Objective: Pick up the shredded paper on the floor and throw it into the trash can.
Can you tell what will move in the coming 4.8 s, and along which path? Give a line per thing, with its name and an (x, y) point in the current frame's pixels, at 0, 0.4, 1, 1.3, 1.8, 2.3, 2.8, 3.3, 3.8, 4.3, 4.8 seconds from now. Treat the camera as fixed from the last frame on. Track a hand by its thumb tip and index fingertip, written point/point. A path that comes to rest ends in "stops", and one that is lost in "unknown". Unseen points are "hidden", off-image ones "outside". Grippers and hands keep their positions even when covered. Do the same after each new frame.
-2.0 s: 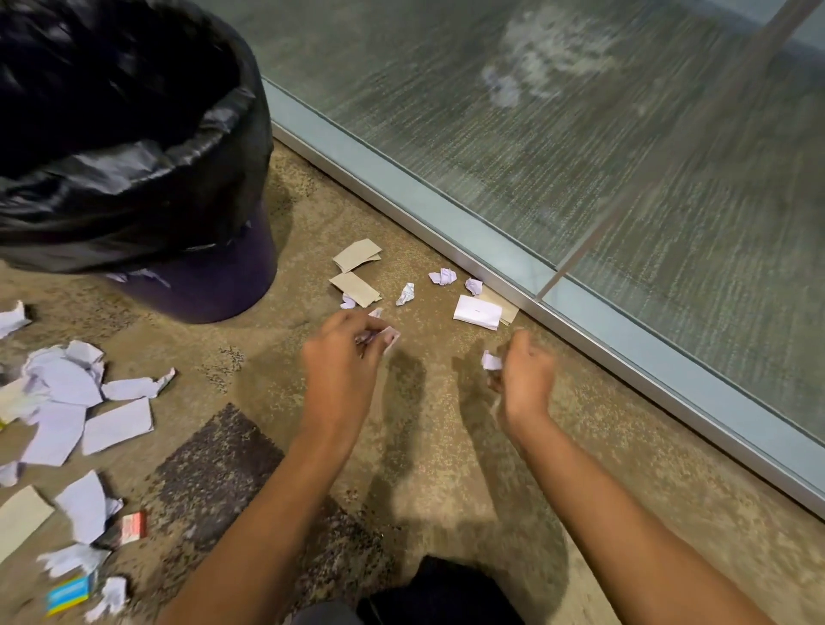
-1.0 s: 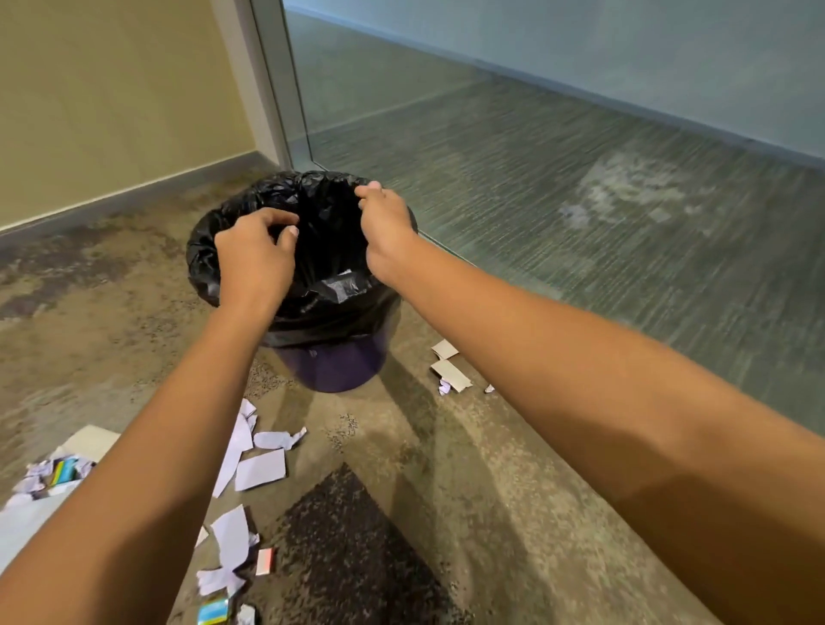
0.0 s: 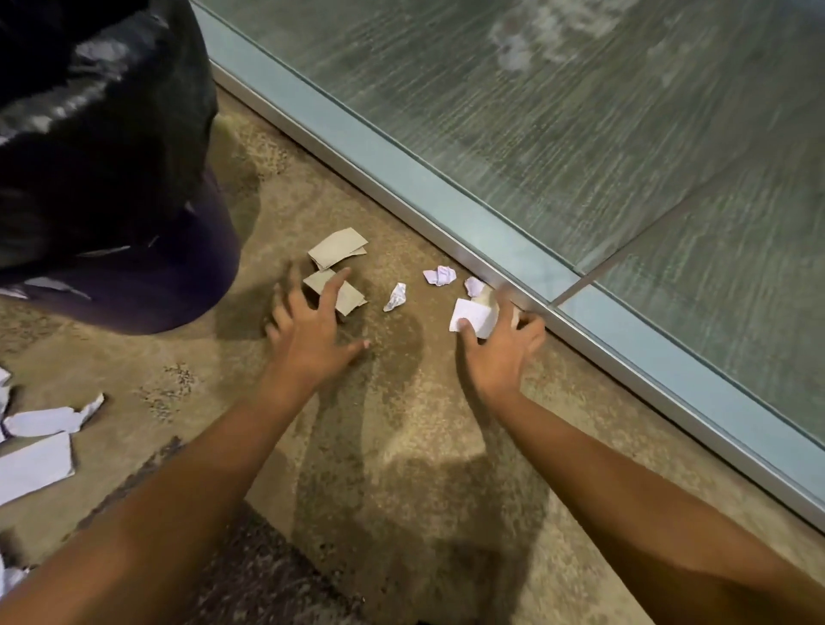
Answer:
beige cardboard piece: (336, 291) (338, 293) (338, 306) (325, 333) (258, 382) (60, 391) outside outside (118, 209) stops
bunch of white paper and card scraps: (473, 317) (433, 300) (421, 292) (439, 331) (500, 362) (534, 356) outside outside (162, 185) stops
left hand: (372, 341)/(347, 266) (365, 327)/(365, 275) (319, 315)/(330, 276) (299, 334)/(311, 314) (243, 411)/(272, 410) unknown
right hand: (463, 321)/(495, 294) (407, 305)/(427, 261) (420, 312)/(424, 293) (441, 344)/(442, 332) (512, 372)/(512, 352) unknown

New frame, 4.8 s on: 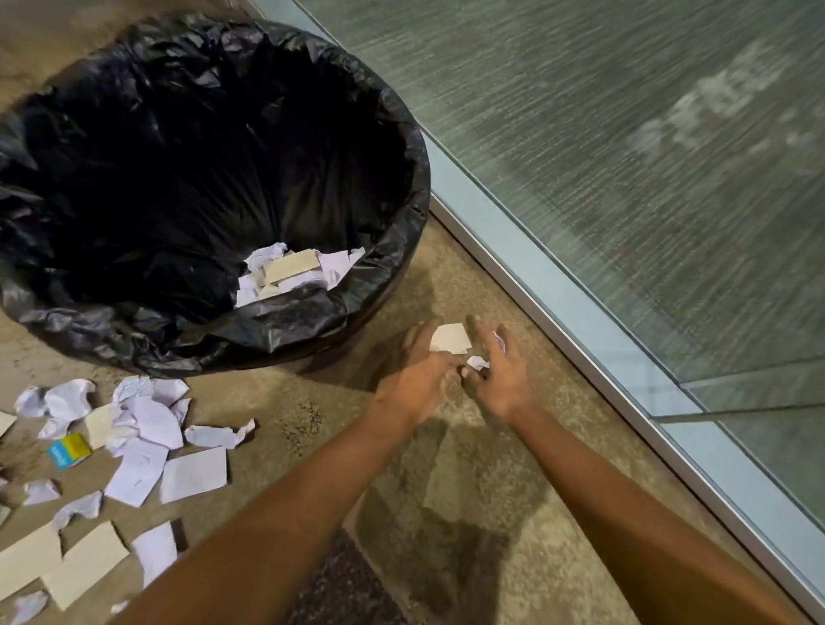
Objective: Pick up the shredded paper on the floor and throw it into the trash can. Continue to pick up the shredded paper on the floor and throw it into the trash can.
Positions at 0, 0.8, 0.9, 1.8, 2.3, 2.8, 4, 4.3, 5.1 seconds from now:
folded beige cardboard piece: (450, 339) (443, 343) (443, 352) (108, 230) hidden hidden hidden hidden hidden
small crumpled white paper bits: (478, 363) (481, 362) (477, 384) (265, 180) hidden hidden hidden hidden hidden
left hand: (446, 369)/(467, 350) (424, 372)/(442, 348) (416, 379)/(436, 358) (102, 259)/(103, 169) outside outside outside outside outside
right hand: (469, 371)/(476, 326) (496, 381)/(489, 369) (492, 399)/(486, 387) (277, 170)/(249, 111) (230, 453)/(183, 424) outside outside outside outside

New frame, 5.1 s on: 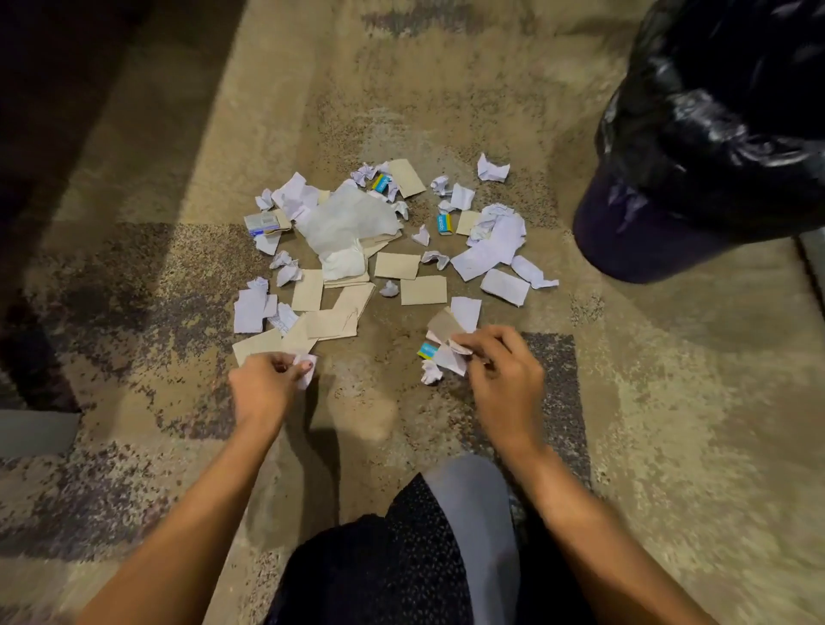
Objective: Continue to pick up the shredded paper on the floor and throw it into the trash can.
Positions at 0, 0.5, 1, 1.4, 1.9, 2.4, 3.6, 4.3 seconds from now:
creased white paper scrap: (304, 370) (790, 22) hidden hidden hidden hidden hidden hidden
cardboard piece with white paper scrap: (447, 335) outside hidden hidden hidden hidden hidden hidden
bunch of cardboard strips and paper: (329, 323) (329, 323) (329, 323) (329, 323) (329, 323) (329, 323) (329, 323) (263, 296)
left hand: (306, 360)/(297, 363) outside/(797, 11) outside (724, 116)/(723, 125) (306, 294)/(324, 296) (242, 329)/(253, 334) (326, 353)/(306, 304) (262, 314)/(262, 313)
right hand: (475, 353)/(463, 337) outside outside outside (666, 321)/(660, 307) (509, 333)/(493, 323) (428, 384)/(392, 336) (422, 375)/(408, 343)

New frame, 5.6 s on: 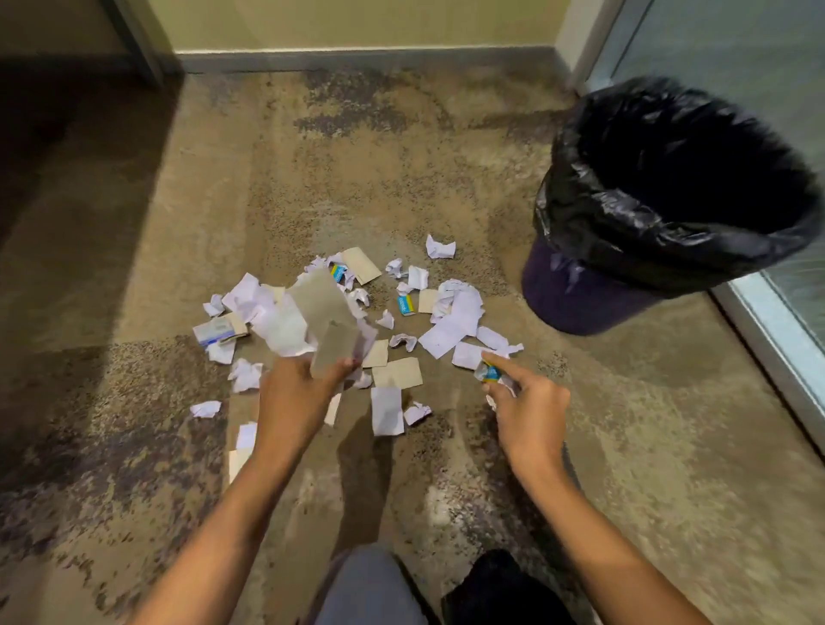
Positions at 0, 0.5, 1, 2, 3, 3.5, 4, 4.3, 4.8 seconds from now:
bunch of cardboard strips and paper: (329, 322) (659, 54) hidden hidden hidden hidden hidden hidden hidden
blue and yellow wrapper with paper scraps: (490, 374) (748, 109) hidden hidden hidden hidden hidden hidden hidden
cardboard piece with white paper scrap: (241, 459) (241, 459) (241, 459) (241, 459) (245, 425) (237, 410) (276, 425) stops
left hand: (351, 353)/(347, 375) (653, 105)/(619, 113) (659, 113)/(654, 126) (311, 457)/(260, 395) (235, 435)/(222, 428) (229, 409)/(216, 415) (268, 429)/(260, 420) stops
right hand: (493, 383)/(490, 350) (731, 141)/(751, 83) (730, 142)/(725, 120) (383, 422)/(389, 356) (429, 422)/(405, 385) (425, 408)/(406, 391) (423, 402)/(407, 382) (425, 374)/(425, 359) (399, 402)/(390, 365)

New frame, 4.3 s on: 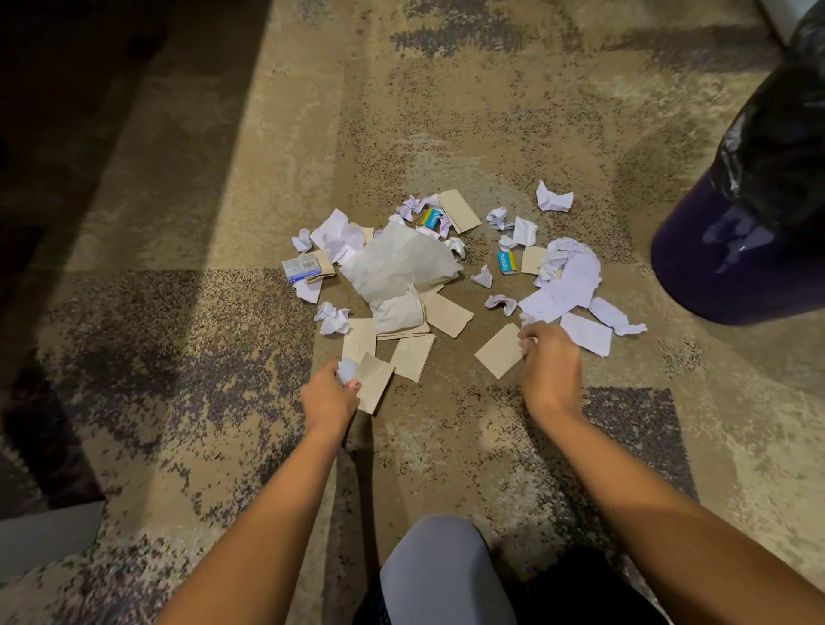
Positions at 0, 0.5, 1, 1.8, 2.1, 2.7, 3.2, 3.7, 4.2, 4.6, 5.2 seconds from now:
cardboard piece with white paper scrap: (369, 381) (370, 382) (368, 382) outside hidden hidden hidden hidden hidden hidden hidden
beige cardboard rectangle with scraps: (501, 350) (494, 350) (552, 363) outside hidden hidden hidden hidden hidden hidden hidden
large white tissue with cardboard: (398, 264) (398, 264) (398, 264) (398, 264) (398, 264) (398, 264) (398, 264) (410, 267) (406, 270) (419, 265) outside
small crumpled white paper: hidden hidden hidden hidden hidden (548, 379) (548, 379) (548, 379) (566, 381) (583, 383) outside
white paper rectangle: (588, 334) (588, 334) (588, 334) (588, 334) (588, 334) (588, 334) (588, 334) (519, 334) (526, 333) stops
left hand: (351, 380)/(344, 368) (352, 381)/(344, 368) (354, 382)/(341, 371) outside outside (453, 324)/(452, 308) (436, 384)/(398, 302) (411, 353)/(419, 315) (409, 342)/(413, 307) (439, 322)/(450, 308) outside
right hand: (524, 345)/(525, 329) (489, 372)/(483, 330) (585, 377)/(563, 325) outside outside (631, 331)/(620, 292) (546, 348)/(569, 283) (546, 390)/(528, 345) (572, 443)/(551, 385) (593, 394)/(570, 373) outside

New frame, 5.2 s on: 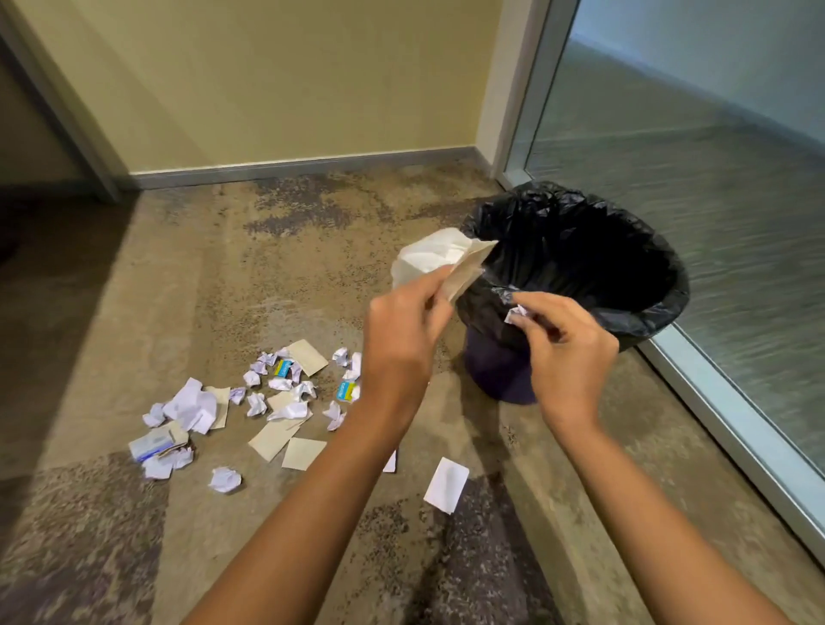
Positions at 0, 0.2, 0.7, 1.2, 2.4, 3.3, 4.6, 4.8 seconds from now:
large white tissue with cardboard: (438, 260) (540, 199) (571, 293) (571, 293) hidden hidden hidden hidden
small crumpled white paper: (518, 313) (572, 261) hidden hidden hidden hidden hidden hidden
flattened blue and white packet: (153, 445) (153, 445) (153, 445) (153, 445) hidden (143, 437) (138, 452) (201, 386)
bunch of crumpled white paper: (192, 406) (192, 406) (192, 406) (192, 406) (192, 406) (192, 406) (284, 378) (329, 335)
left hand: (451, 286)/(468, 271) (546, 221)/(556, 214) (568, 255)/(558, 209) (467, 336)/(484, 342) outside (168, 460)/(138, 428) (164, 450)/(161, 430) (230, 383)/(233, 361)
right hand: (525, 309)/(525, 293) (571, 258)/(576, 242) (591, 276)/(592, 254) (601, 340)/(584, 325) (234, 544)/(192, 538) (211, 425)/(198, 394) (273, 385)/(274, 369) (321, 333)/(326, 317)

